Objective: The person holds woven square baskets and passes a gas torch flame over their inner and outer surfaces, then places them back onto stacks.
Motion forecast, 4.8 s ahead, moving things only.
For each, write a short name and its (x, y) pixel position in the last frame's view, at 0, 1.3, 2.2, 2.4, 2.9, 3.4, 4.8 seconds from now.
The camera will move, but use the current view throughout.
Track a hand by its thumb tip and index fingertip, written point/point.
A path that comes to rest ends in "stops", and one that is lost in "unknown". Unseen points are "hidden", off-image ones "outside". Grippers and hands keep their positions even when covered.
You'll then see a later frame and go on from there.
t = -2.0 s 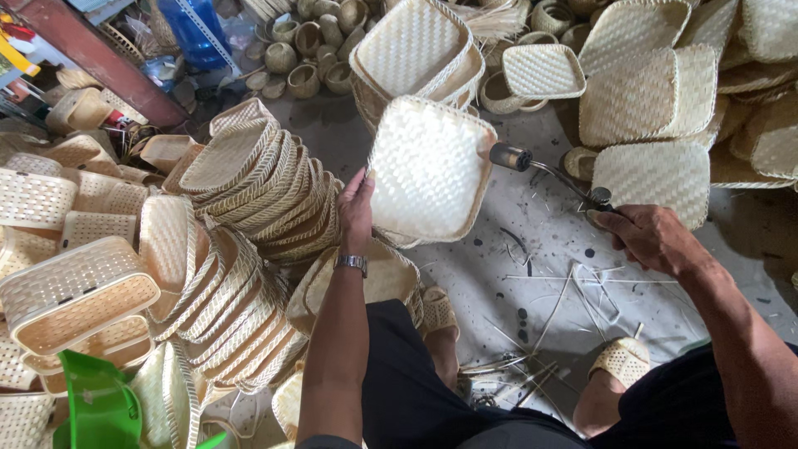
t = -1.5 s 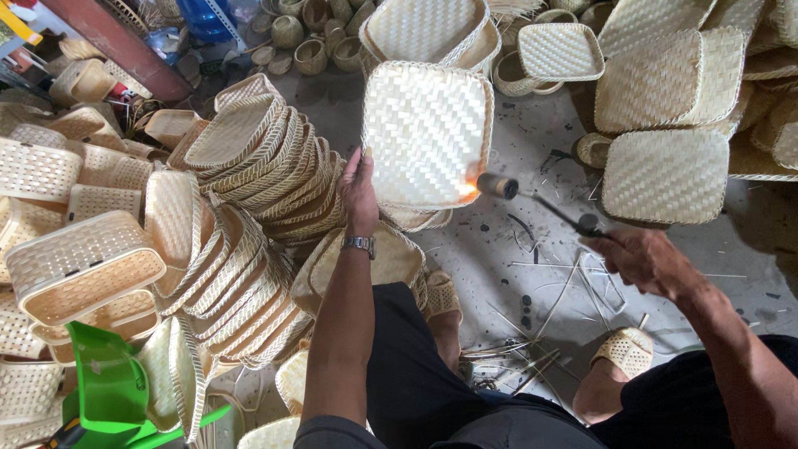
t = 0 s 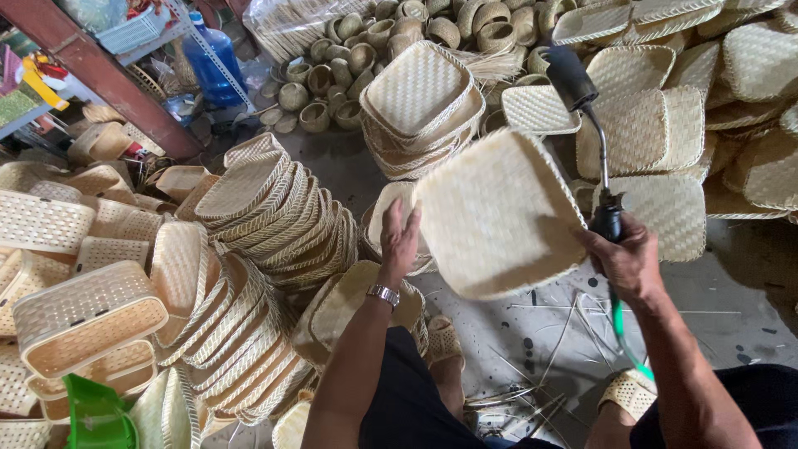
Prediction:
gas torch with green hose: (602, 156) (501, 256) (537, 238) (544, 231) (544, 225) (551, 215) (572, 232)
woven square basket: (499, 215) (416, 175) (410, 185) (411, 190) (418, 200) (429, 218) (475, 255)
left hand: (419, 211)/(409, 200) (363, 197)/(361, 191) (350, 202)/(354, 198) (353, 201)/(358, 198) (362, 200)/(364, 199) (376, 202)/(373, 200) (456, 228)/(458, 214)
right hand: (578, 235)/(587, 237) (536, 298)/(534, 293) (566, 273)/(566, 275) (570, 269)/(571, 269) (570, 265)/(573, 266) (577, 254)/(583, 265) (613, 278)/(622, 308)

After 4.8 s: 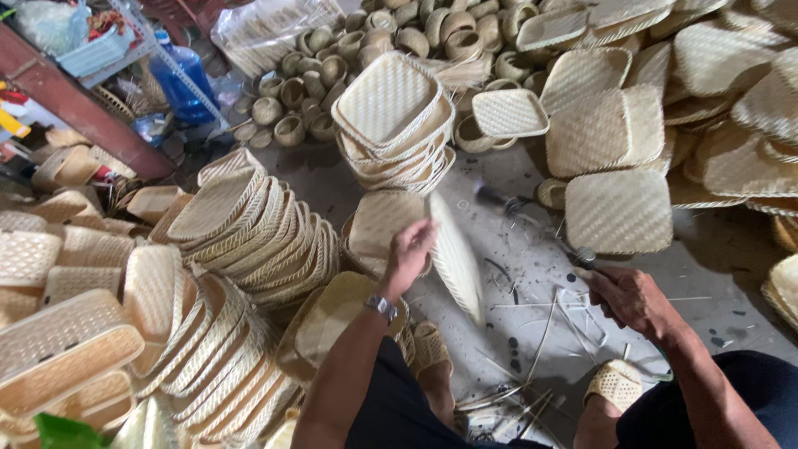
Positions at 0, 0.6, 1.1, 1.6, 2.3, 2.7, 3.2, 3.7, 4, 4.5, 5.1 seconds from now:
gas torch with green hose: (546, 231) (530, 224) (536, 209) (555, 216) (507, 211) (492, 224) (532, 212) (493, 211) (476, 228) (517, 177) (521, 212)
woven square basket: (455, 258) (434, 227) (427, 225) (422, 216) (424, 209) (422, 202) (411, 186) (416, 192) (402, 186) (397, 185) (370, 172)
left hand: (435, 233)/(436, 219) (392, 228)/(393, 222) (370, 228)/(372, 222) (357, 224)/(362, 217) (374, 225)/(379, 215) (369, 222)/(374, 212) (347, 216)/(352, 208) (364, 220)/(367, 211) (356, 217)/(357, 209) (339, 218)/(338, 211) (319, 218)/(322, 211)
right hand: (587, 272)/(597, 301) (562, 256)/(571, 286) (578, 244)/(585, 269) (599, 250)/(608, 279) (548, 249)/(559, 275) (537, 256)/(540, 271) (570, 252)/(582, 281) (533, 249)/(544, 270) (523, 262)/(529, 276) (561, 210)/(567, 232) (569, 246)/(566, 240)

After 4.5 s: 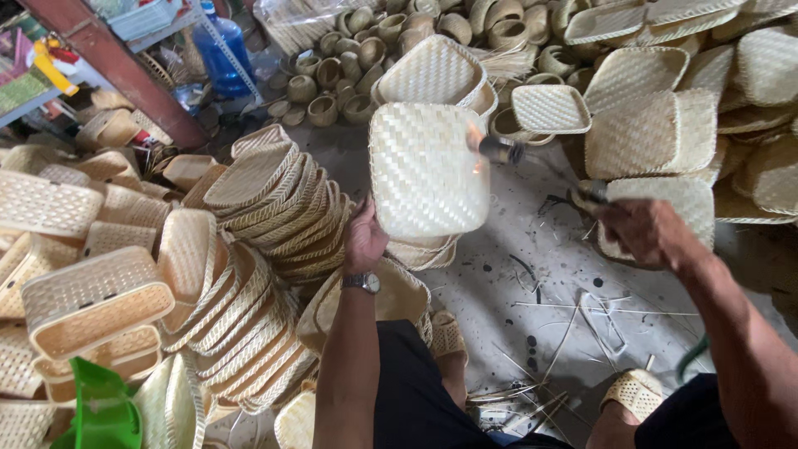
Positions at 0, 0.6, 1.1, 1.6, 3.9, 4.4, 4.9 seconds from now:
gas torch with green hose: (555, 172) (556, 207) (544, 215) (530, 236) (657, 189) (651, 153) (585, 111)
woven square basket: (429, 171) (403, 156) (400, 162) (390, 178) (668, 266) stops
woven square basket: (372, 301) (372, 301) (372, 301) (372, 301) (372, 301) (372, 301) (385, 256)
left hand: (368, 200)/(368, 192) (349, 198)/(352, 191) (354, 197)/(354, 188) (358, 195)/(358, 191) (390, 297)/(384, 273) (388, 334)/(368, 320) (372, 302)/(352, 303)
right hand: (599, 209)/(602, 232) (604, 246)/(600, 240) (579, 250)/(584, 270) (569, 269)/(573, 284) (682, 230)/(686, 266) (683, 219)/(684, 252) (627, 215)/(638, 242)

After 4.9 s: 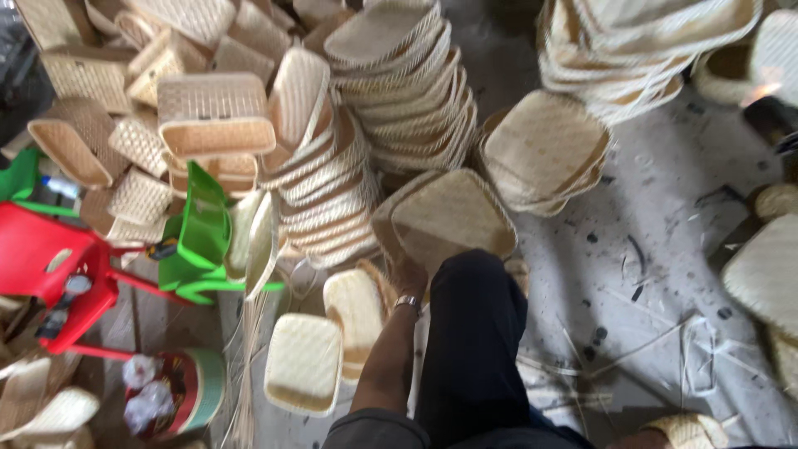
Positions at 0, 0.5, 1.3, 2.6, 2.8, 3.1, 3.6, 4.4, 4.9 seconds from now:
gas torch with green hose: (776, 127) (683, 216) (634, 240) (613, 216) (612, 256) (629, 210) (611, 235) (765, 191) (706, 204)
woven square basket: (451, 222) (429, 235) (494, 195) (495, 180) (487, 169) (489, 161) (478, 151) (574, 216) (537, 274)
left hand: (424, 260)/(406, 253) (387, 239)/(387, 239) (453, 168)/(455, 156) (449, 167)/(451, 156) (440, 164)/(439, 154) (440, 162)/(439, 153) (433, 160)/(430, 156) (499, 217)/(493, 203) (493, 205)/(502, 206)
right hand: (767, 278)/(765, 315) (720, 281)/(720, 309) (665, 300)/(666, 338) (637, 268)/(634, 301) (635, 308)/(630, 331) (658, 272)/(656, 293) (628, 292)/(625, 299) (685, 272)/(691, 281) (677, 286)/(690, 291)

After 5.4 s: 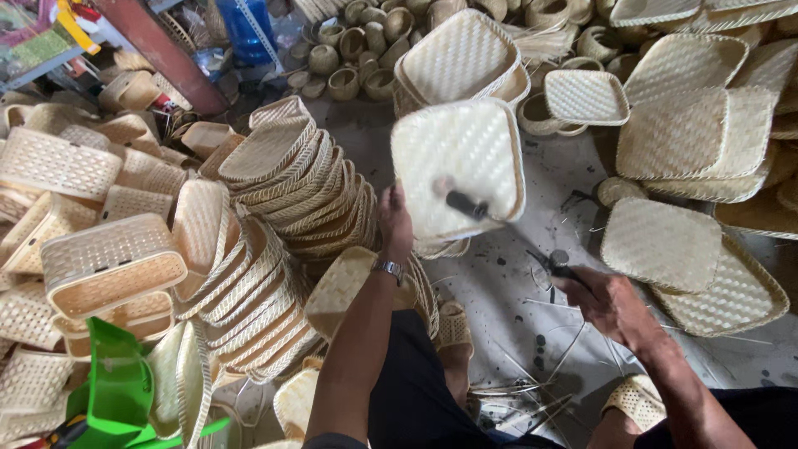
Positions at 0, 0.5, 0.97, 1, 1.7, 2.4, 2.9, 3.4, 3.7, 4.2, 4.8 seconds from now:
gas torch with green hose: (524, 241) (550, 233) (566, 230) (567, 230) (575, 209) (540, 196) (584, 200) (539, 219) (538, 218) (535, 236) (572, 214)
woven square basket: (456, 170) (428, 148) (433, 158) (433, 158) (446, 185) (475, 224) (525, 272) (521, 286) (499, 278) (454, 217) (452, 202)
left hand: (395, 183)/(400, 188) (373, 183)/(377, 176) (376, 184)/(380, 178) (377, 184)/(381, 178) (387, 188)/(390, 187) (415, 197)/(418, 196) (475, 227)/(481, 215) (524, 253)/(515, 245) (498, 246)/(500, 246) (437, 189)/(444, 200) (408, 187)/(418, 192)
right hand: (561, 279)/(557, 271) (573, 280)/(575, 276) (589, 277)/(594, 266) (590, 274)/(596, 265) (600, 257)/(610, 255) (573, 247)/(582, 247) (592, 272)/(600, 256) (536, 284)/(560, 270) (543, 285)/(556, 277) (575, 282)/(572, 298) (599, 260)/(599, 278)

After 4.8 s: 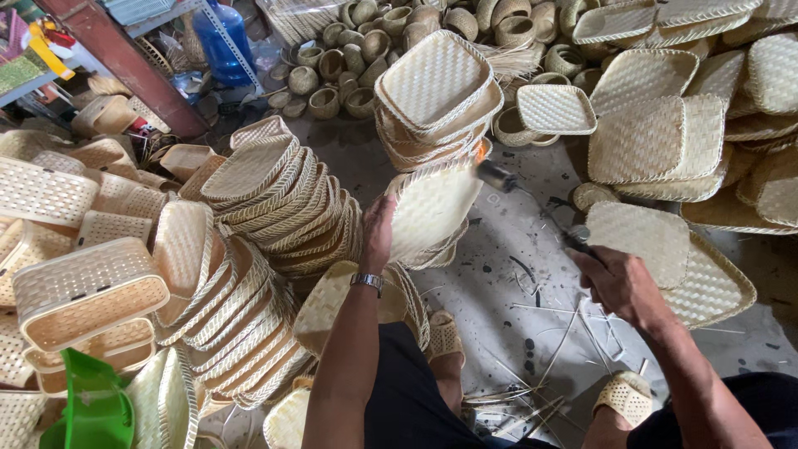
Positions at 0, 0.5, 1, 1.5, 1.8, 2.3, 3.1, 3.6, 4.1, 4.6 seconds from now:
gas torch with green hose: (546, 215) (530, 218) (594, 197) (630, 183) (655, 153) (641, 158) (514, 223) (518, 246) (538, 174) (536, 167)
woven square basket: (433, 210) (426, 204) (452, 199) (514, 204) (525, 210) (539, 269) (453, 189) (410, 166) (432, 182) (434, 191)
left hand: (390, 196)/(399, 201) (389, 193)/(399, 200) (384, 192)/(396, 208) (421, 195)/(437, 189) (411, 200)/(435, 192) (462, 222)/(469, 221) (403, 200)/(416, 197) (369, 198)/(370, 187) (380, 200)/(391, 199) (380, 202)/(388, 202)
right hand: (573, 257)/(575, 274) (562, 261)/(562, 275) (585, 253)/(586, 256) (620, 237)/(616, 237) (631, 221)/(628, 228) (630, 237)/(630, 236) (546, 263)/(550, 268) (548, 288)/(546, 284) (579, 215)/(583, 228) (585, 210)/(572, 203)

